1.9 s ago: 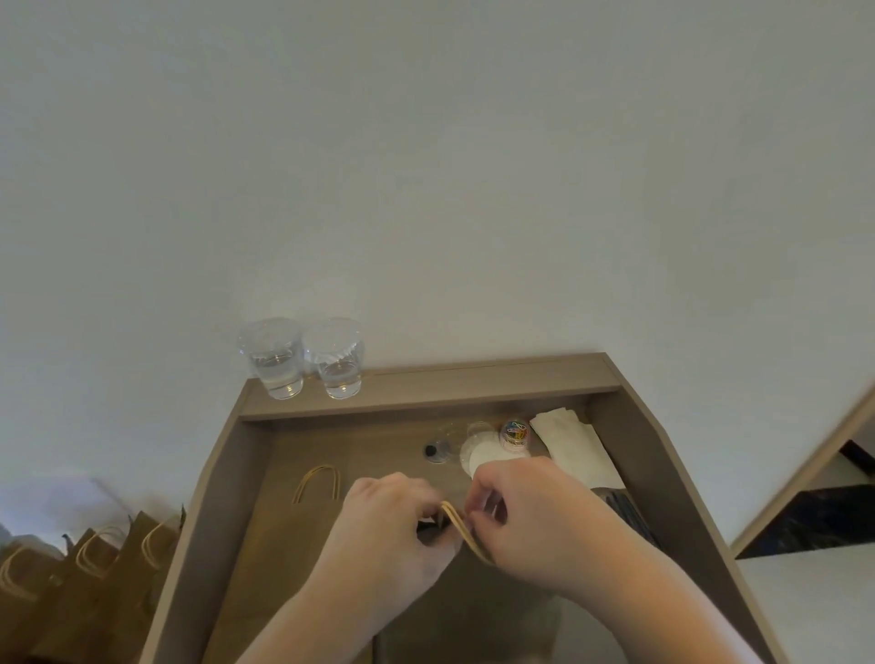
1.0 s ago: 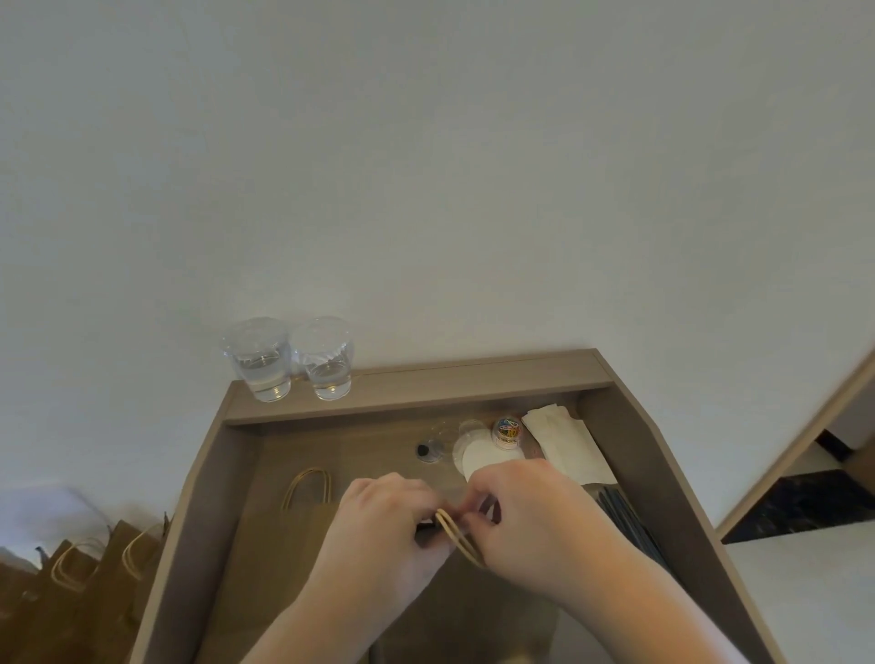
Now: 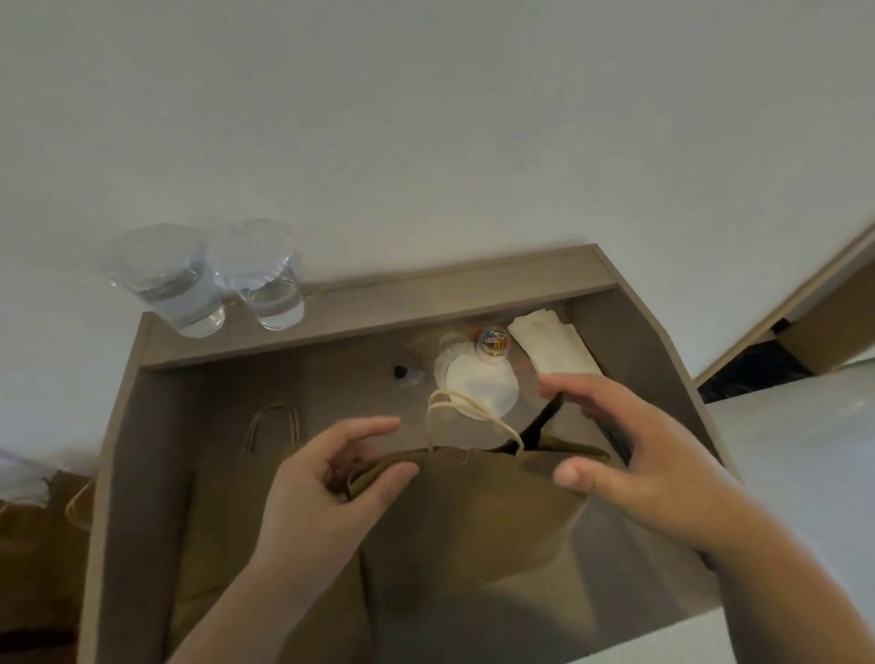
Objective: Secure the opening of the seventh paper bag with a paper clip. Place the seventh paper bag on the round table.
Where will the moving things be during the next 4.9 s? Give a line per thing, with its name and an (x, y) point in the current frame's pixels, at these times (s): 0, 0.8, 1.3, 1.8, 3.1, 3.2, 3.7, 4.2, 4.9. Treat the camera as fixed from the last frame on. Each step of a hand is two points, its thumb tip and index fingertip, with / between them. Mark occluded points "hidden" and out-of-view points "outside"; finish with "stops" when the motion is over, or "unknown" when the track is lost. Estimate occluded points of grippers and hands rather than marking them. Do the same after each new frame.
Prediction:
brown paper bag with handles: (468, 518) (562, 512) hidden hidden outside outside outside stops
pink paper clip: (465, 456) (552, 450) hidden hidden hidden hidden hidden hidden hidden
brown paper bag with handles: (232, 548) (232, 548) (232, 548) (232, 548) (232, 548) (232, 548) (232, 548) (232, 548) (284, 549)
left hand: (407, 479)/(402, 427) (505, 491)/(470, 473) unknown
right hand: (552, 457)/(537, 377) (650, 425)/(628, 444) unknown

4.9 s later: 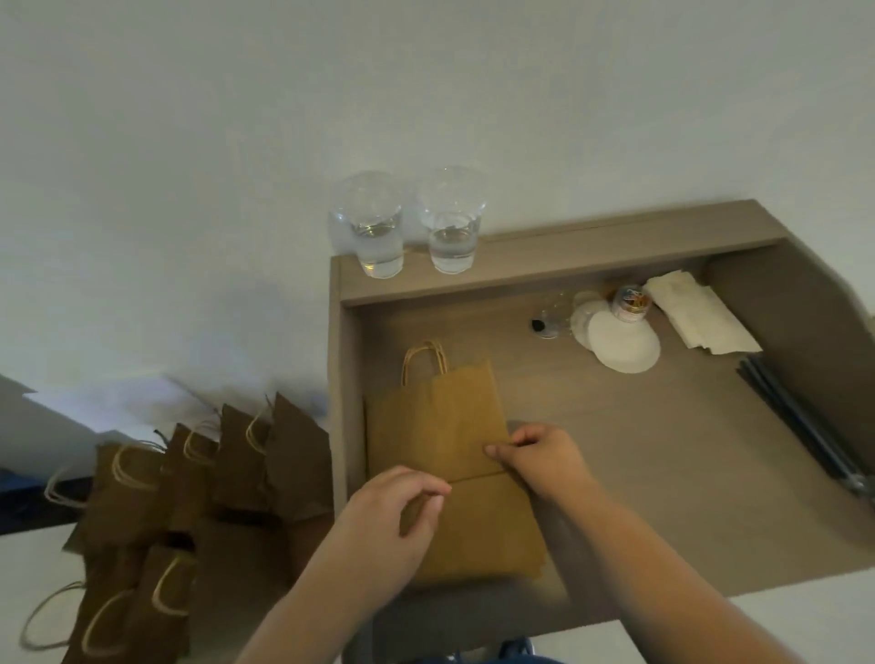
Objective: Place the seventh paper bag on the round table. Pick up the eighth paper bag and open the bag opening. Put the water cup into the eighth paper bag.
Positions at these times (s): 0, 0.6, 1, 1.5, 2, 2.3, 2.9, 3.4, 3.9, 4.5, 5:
brown paper bag with handles: (451, 472) (572, 409) (695, 391) (757, 369) (662, 357) (615, 370) (582, 397) (587, 393) (598, 383) (583, 364) (610, 396)
clear lidded water cup: (453, 222) (453, 222) (453, 222) (453, 222) (453, 222) (453, 222) (453, 222) (453, 222) (453, 222) (453, 221) (564, 135)
left hand: (442, 495)/(453, 489) (426, 377)/(434, 365) (732, 335)/(695, 352) (770, 352)/(770, 309) (498, 346)/(513, 283) (418, 340)/(424, 275) (485, 339)/(488, 308) (475, 333)/(490, 308) (510, 327)/(513, 300) (506, 369)/(498, 316) (540, 362)/(535, 315)
right hand: (486, 452)/(510, 457) (641, 379)/(632, 383) (738, 327)/(719, 322) (779, 340)/(723, 263) (805, 319)/(767, 267) (776, 303)/(731, 260) (624, 287)/(605, 289) (649, 285)/(649, 301) (661, 301)/(625, 283) (425, 219)/(442, 156) (597, 94)/(533, 40)

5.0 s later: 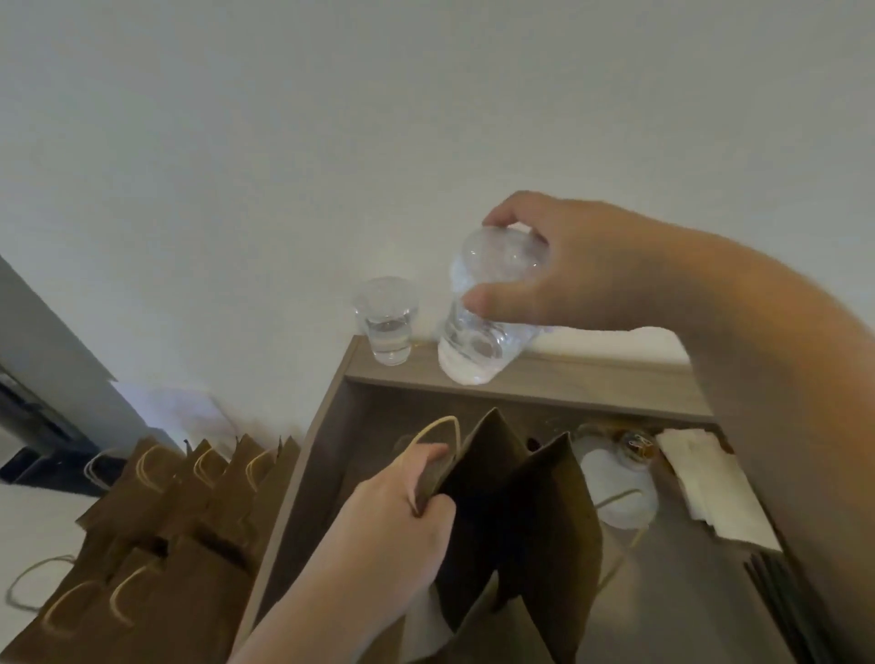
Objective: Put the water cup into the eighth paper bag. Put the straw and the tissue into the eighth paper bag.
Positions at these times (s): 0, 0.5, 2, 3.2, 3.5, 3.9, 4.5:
brown paper bag with handles: (513, 548) (621, 600) (639, 640) (634, 584) (619, 579) (627, 584) (605, 579)
clear lidded water cup: (489, 307) (756, 497) (572, 577) (595, 569) stops
black wrapped straw: hidden hidden hidden hidden (786, 602) (819, 648) (767, 505)
left hand: (454, 490)/(465, 444) (555, 499)/(571, 469) (560, 570)/(582, 512) (605, 533)/(546, 420) (564, 530)/(531, 418) (580, 513)/(537, 408) (565, 570)/(543, 457)
right hand: (458, 302)/(476, 234) (728, 588)/(705, 427) (597, 588)/(592, 548) (788, 642)/(799, 643) (788, 637)/(791, 649) (812, 613)/(821, 626) (703, 534)/(697, 525)

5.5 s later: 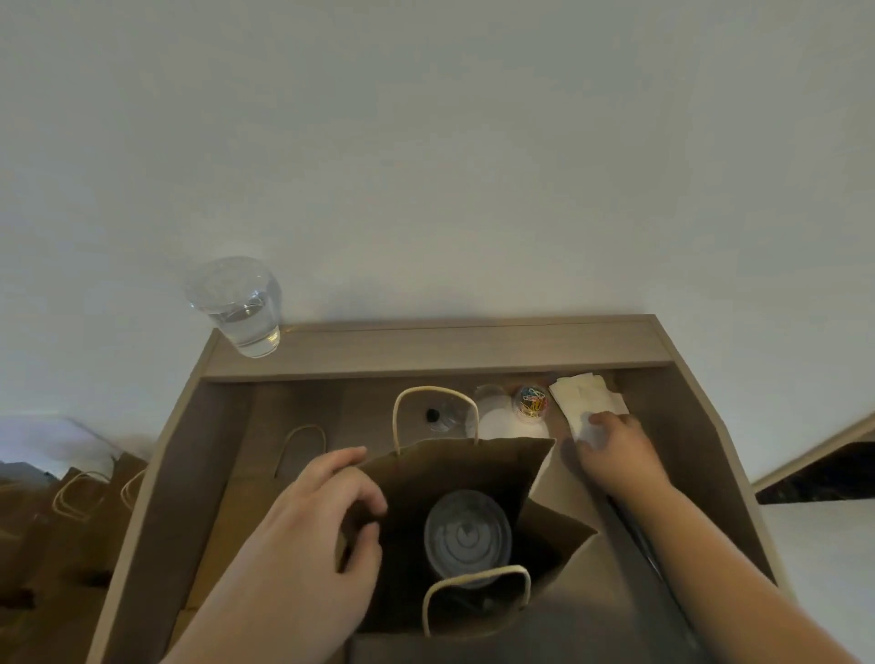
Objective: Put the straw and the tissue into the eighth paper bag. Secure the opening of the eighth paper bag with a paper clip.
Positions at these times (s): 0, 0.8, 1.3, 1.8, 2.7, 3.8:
brown paper bag with handles: (462, 541) (464, 535) (464, 540) (464, 537) (455, 574) (462, 549)
white tissue: (591, 408) (596, 413) (596, 412) (612, 403) (455, 565) (455, 565)
left hand: (383, 531)/(389, 517) (365, 539)/(411, 474) (372, 550)/(410, 482) (372, 545)/(403, 476) (387, 525)/(386, 452) (403, 511)/(412, 486)
right hand: (571, 439)/(586, 418) (608, 418)/(606, 429) (596, 433)/(607, 428) (629, 425)/(623, 416) (564, 407)/(511, 396) (517, 509)/(510, 433)

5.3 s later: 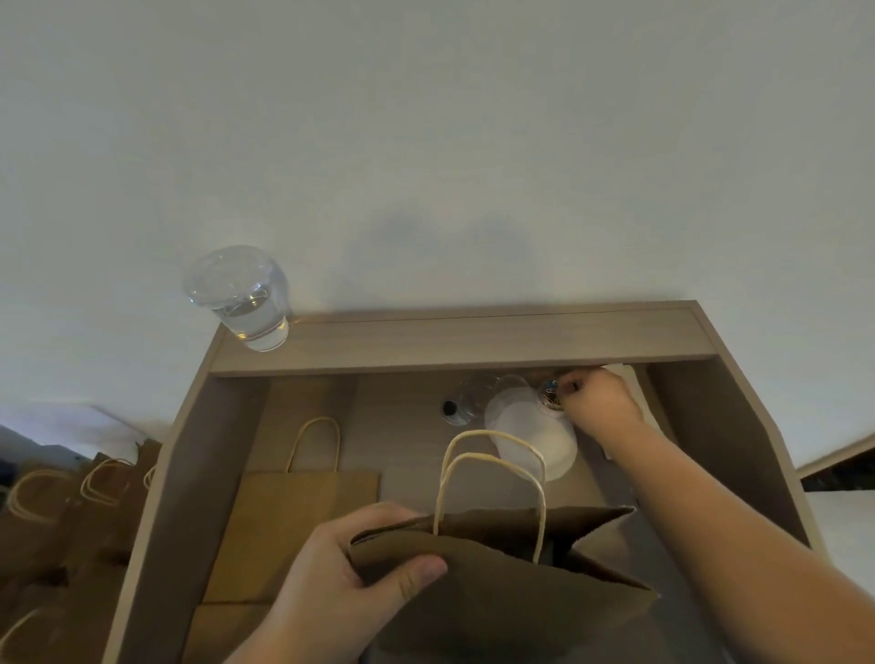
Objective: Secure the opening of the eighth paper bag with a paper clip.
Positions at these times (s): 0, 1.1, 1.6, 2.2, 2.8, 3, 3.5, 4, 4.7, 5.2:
brown paper bag with handles: (499, 589) (483, 625) (483, 625) (483, 625) (485, 624) (480, 635) (473, 638) (471, 633) (497, 602) outside
yellow paper clip: hidden (566, 471) (474, 562) (591, 513) hidden hidden hidden hidden (508, 556) outside
left hand: (442, 551)/(439, 530) (426, 489)/(447, 441) (470, 574)/(471, 571) outside/(459, 498) (497, 587)/(484, 538) (485, 579)/(481, 555) (475, 581)/(484, 560) (436, 586)/(440, 554) (407, 558)/(432, 549) outside
right hand: (566, 390)/(554, 387) (603, 472)/(577, 428) (531, 550)/(514, 518) (613, 488)/(604, 501) (476, 525)/(483, 534) (478, 556)/(489, 570) (472, 565)/(477, 565) (468, 552)/(470, 558) (597, 593)/(584, 590) outside

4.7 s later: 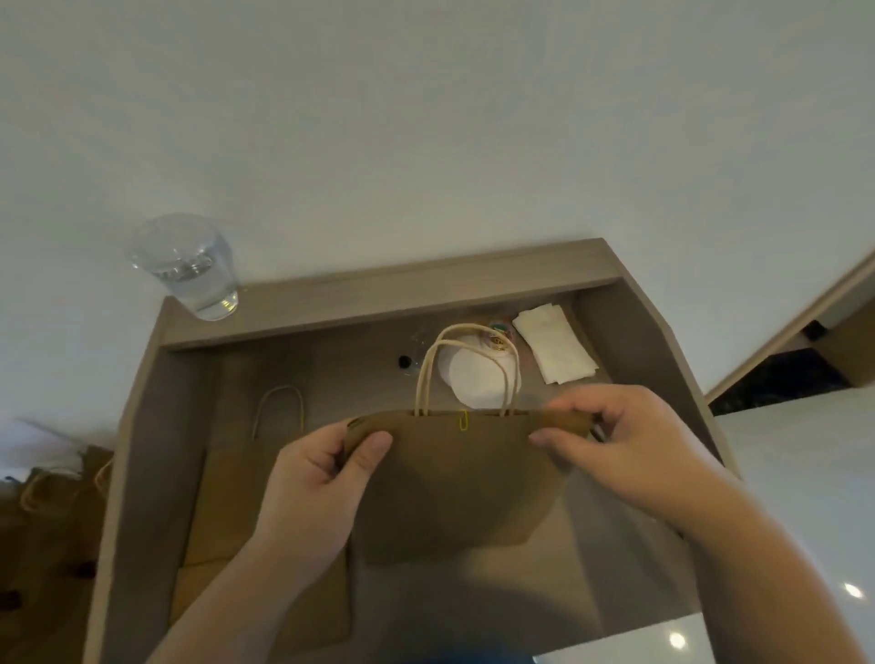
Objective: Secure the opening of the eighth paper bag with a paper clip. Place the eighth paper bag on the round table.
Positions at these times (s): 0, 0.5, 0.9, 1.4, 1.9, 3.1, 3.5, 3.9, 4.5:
brown paper bag with handles: (462, 482) (500, 644) outside hidden outside (153, 612) stops
yellow paper clip: (463, 422) (455, 622) hidden hidden hidden hidden hidden hidden hidden
left hand: (380, 439)/(400, 429) outside unknown
right hand: (536, 438)/(525, 433) (606, 560)/(545, 533) unknown

